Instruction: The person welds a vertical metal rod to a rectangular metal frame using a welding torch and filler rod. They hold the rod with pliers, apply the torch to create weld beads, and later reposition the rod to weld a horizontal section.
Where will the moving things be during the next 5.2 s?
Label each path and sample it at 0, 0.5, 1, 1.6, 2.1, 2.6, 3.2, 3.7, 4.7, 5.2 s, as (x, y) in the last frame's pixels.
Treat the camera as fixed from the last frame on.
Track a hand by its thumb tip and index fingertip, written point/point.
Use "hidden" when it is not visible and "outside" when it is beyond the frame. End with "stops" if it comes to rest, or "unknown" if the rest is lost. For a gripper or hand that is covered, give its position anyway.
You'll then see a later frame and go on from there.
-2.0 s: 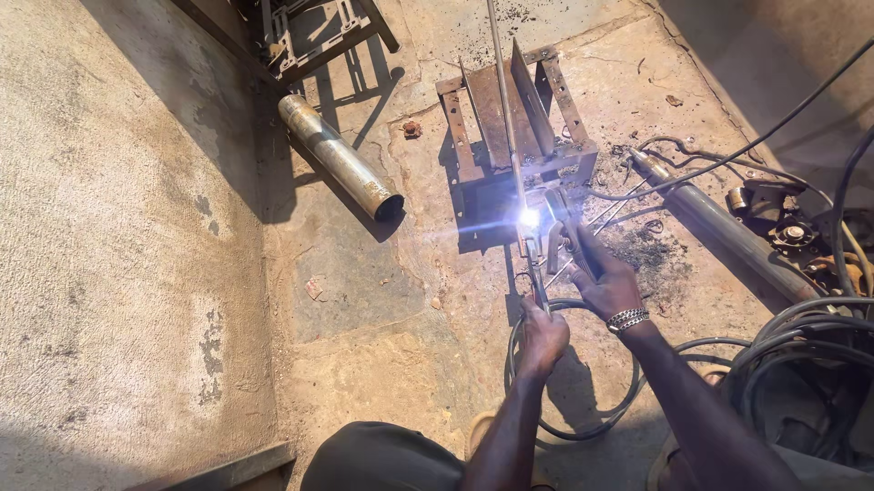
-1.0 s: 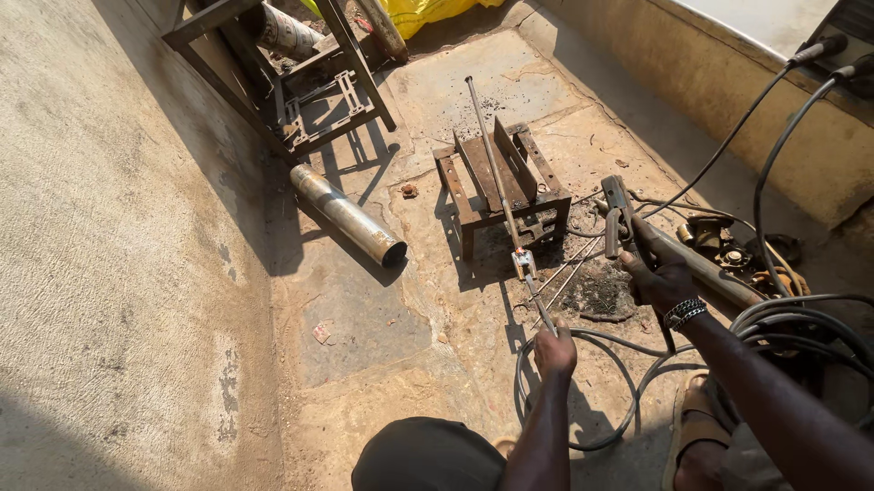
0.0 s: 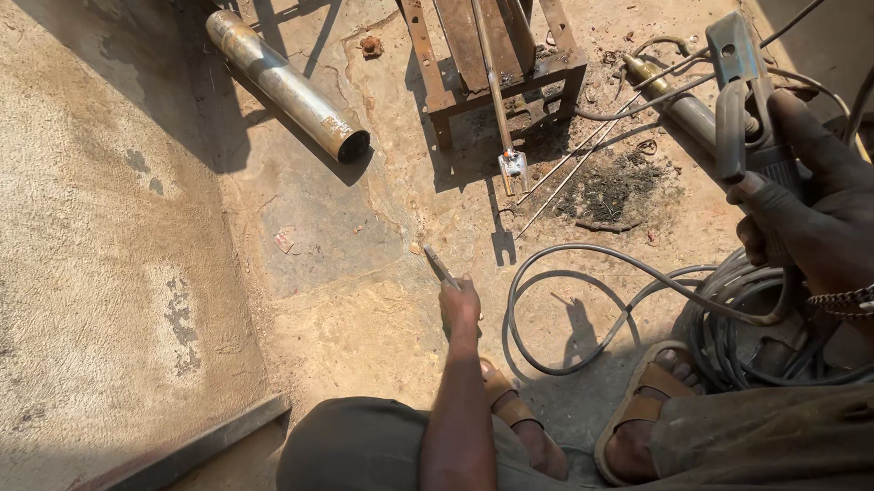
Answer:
welding electrode holder with cable: (754, 130) (771, 80) (817, 92) (794, 93) (761, 91) (713, 58) (691, 61) (648, 59) (645, 92) (637, 98)
pliers with a red handle: (444, 271) (455, 263) (455, 263) (455, 263) (455, 263) (455, 263) (443, 258) (490, 246) (508, 226) (509, 222)
left hand: (467, 277)/(458, 283) (595, 229)/(591, 214) (542, 151)/(519, 137) (526, 153)/(517, 144) (545, 166)/(512, 140) (517, 270)/(512, 264) (475, 277)/(441, 267) (503, 267)/(495, 250) (528, 274)/(523, 258) (528, 265)/(524, 250)
right hand: (745, 182)/(777, 96) (755, 120)/(790, 35) (808, 156)/(839, 73) (797, 154)/(818, 78) (763, 147)/(781, 66) (700, 101)/(728, 23) (676, 92)/(697, 4) (638, 90)/(656, 9) (642, 136)/(655, 66) (637, 143)/(645, 73)

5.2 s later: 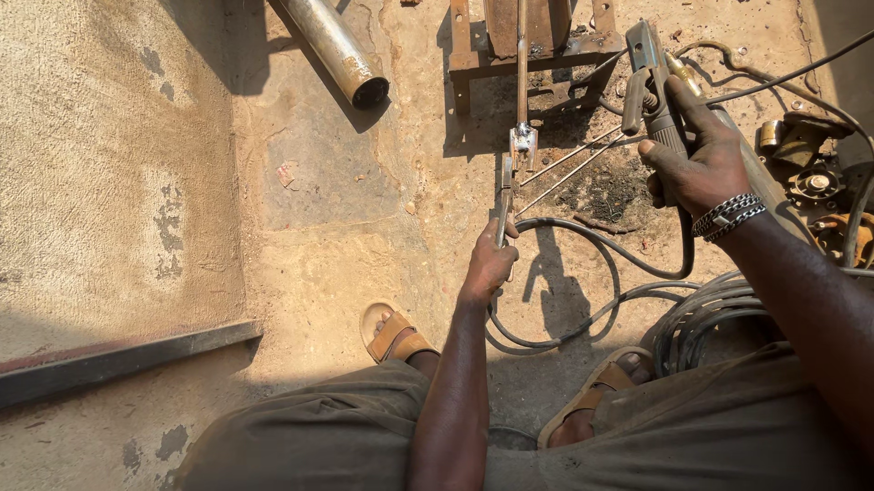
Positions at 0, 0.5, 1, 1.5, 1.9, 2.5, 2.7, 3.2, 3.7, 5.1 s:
welding electrode holder with cable: (657, 104) (645, 105) (641, 108) (643, 112) (602, 131) (572, 145) (571, 146) (567, 145) stops
pliers with a red handle: (504, 205) (509, 206) (509, 206) (512, 216) (516, 224) (514, 238) (514, 238) (513, 232) stops
long metal rod with forked bracket: (522, 61) (523, 69) (522, 72) (518, 65) (514, 67) (513, 73) (512, 58) (512, 21) stops
left hand: (512, 251)/(512, 235) (513, 257)/(515, 236) (513, 255)/(516, 235) (520, 237)/(512, 211) (515, 248)/(524, 215) (514, 263)/(525, 234) stops
right hand: (645, 150)/(672, 79) (634, 152)/(664, 81) (630, 154)/(658, 82) (633, 158)/(662, 88) (594, 179)/(619, 112) (577, 193)/(583, 133) (578, 198)/(584, 139) (574, 192)/(582, 136) stops

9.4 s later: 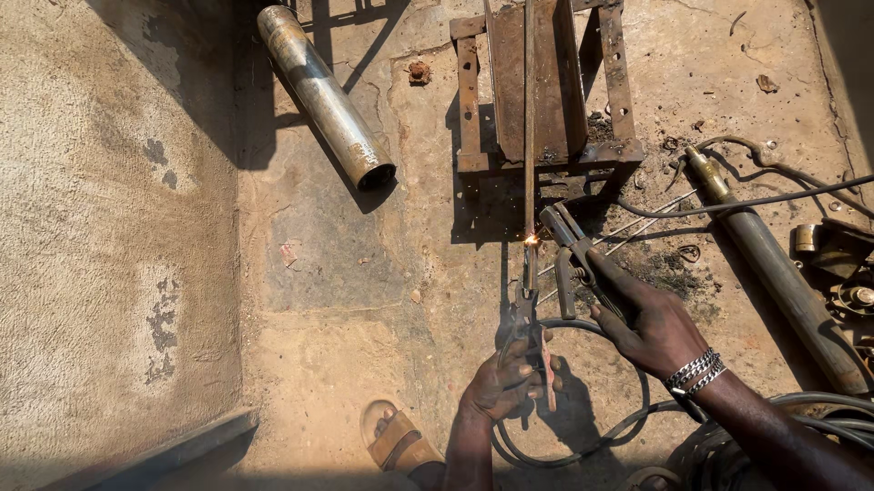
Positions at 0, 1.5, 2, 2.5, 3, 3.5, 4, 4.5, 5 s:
welding electrode holder with cable: (579, 259) (665, 227) (646, 229) (634, 229) (576, 242) (568, 244) stops
pliers with a red handle: (530, 333) (519, 318) (514, 305) stops
long metal rod with forked bracket: (530, 134) (546, 245) (541, 240) (546, 238) (544, 204) (537, 165) stops
left hand: (525, 369)/(542, 334) (531, 364)/(529, 343) (523, 365)/(533, 337) (538, 365)/(509, 322) (534, 371)/(518, 334) stops
right hand: (592, 313)/(595, 251) (657, 282)/(691, 203) (641, 286)/(664, 206) (634, 287)/(657, 208) (579, 288)/(584, 226) stops

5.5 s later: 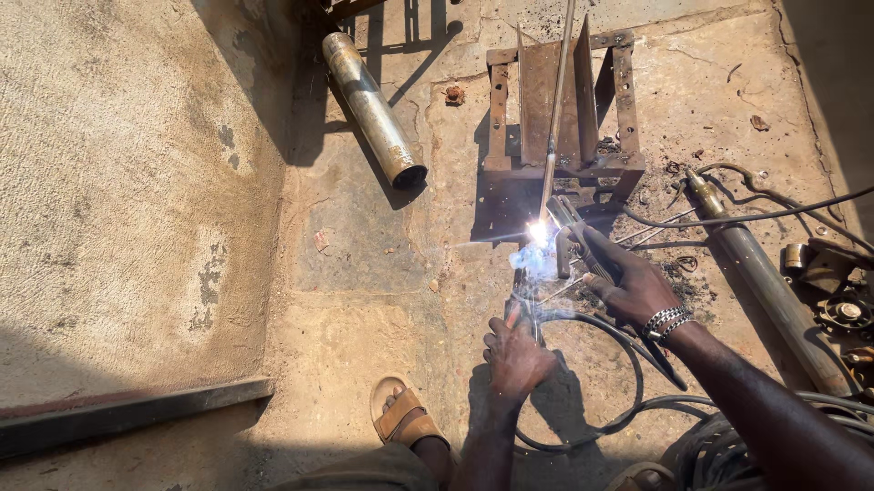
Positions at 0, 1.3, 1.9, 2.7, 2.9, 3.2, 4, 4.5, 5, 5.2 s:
welding electrode holder with cable: (576, 240) (659, 207) (707, 231) (702, 229) (699, 228) (702, 228) (707, 230) (706, 228) (697, 225) (686, 221)
pliers with a red handle: (524, 296) (527, 322) (463, 337) (485, 319) (515, 332) (546, 327) (558, 320) (561, 318) (553, 308) (553, 306)
long metal rod with forked bracket: (554, 134) (563, 226) (563, 226) (563, 226) (563, 226) (563, 226) (557, 228) (558, 227) (562, 210) (563, 207)
left hand: (547, 356)/(526, 324) (547, 347)/(516, 335) (480, 364)/(454, 353) (502, 350)/(506, 322) (527, 371)/(539, 326) (555, 367)/(570, 329) (557, 360)/(575, 327) (556, 357)/(568, 329) (572, 348)/(563, 327) (577, 353)/(547, 329)
right hand: (586, 282)/(590, 228) (655, 245)/(678, 179) (698, 262)/(723, 192) (692, 253)/(715, 184) (688, 249)/(709, 178) (691, 250)/(711, 177) (695, 256)/(719, 185) (697, 257)/(720, 190) (689, 257)/(711, 188) (680, 258)/(699, 191)

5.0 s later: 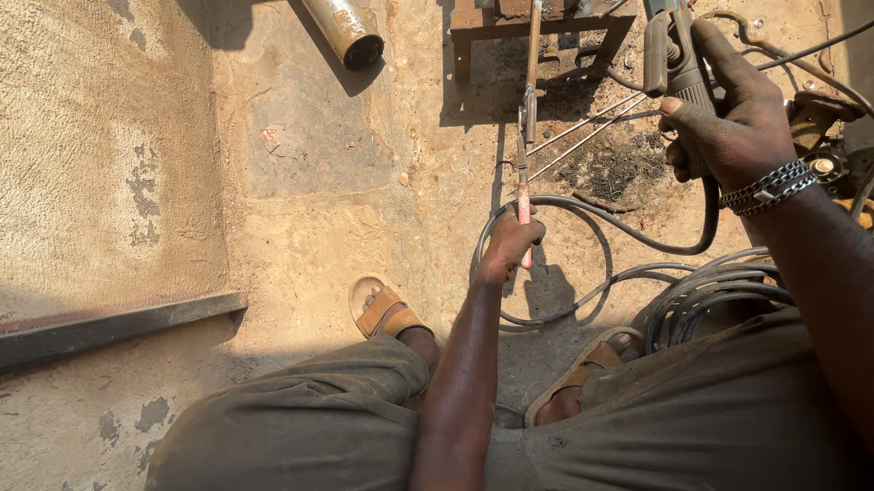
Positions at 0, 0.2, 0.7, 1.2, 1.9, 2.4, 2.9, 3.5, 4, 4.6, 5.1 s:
welding electrode holder with cable: (680, 71) (668, 68) (627, 99) (612, 104) (601, 102) (601, 100) stops
long metal rod with forked bracket: (533, 57) (534, 52) (561, 26) outside outside stops
left hand: (542, 229)/(533, 211) (547, 232)/(517, 214) (557, 244)/(508, 219) (565, 249)/(512, 219) (560, 237)/(508, 209) (559, 239)/(506, 210) (560, 237)/(506, 209) (557, 237)/(505, 209) (559, 238)/(500, 206) (561, 238)/(506, 210) (559, 232)/(507, 210)
right hand: (668, 109)/(700, 24) (658, 111)/(686, 30) (629, 145)/(646, 79) (615, 153)/(630, 88) (607, 152)/(623, 93) (603, 149)/(617, 86) (603, 150)/(616, 84) (604, 148)/(616, 85) (603, 151)/(616, 91) (603, 151)/(615, 85) (597, 141)/(610, 72)

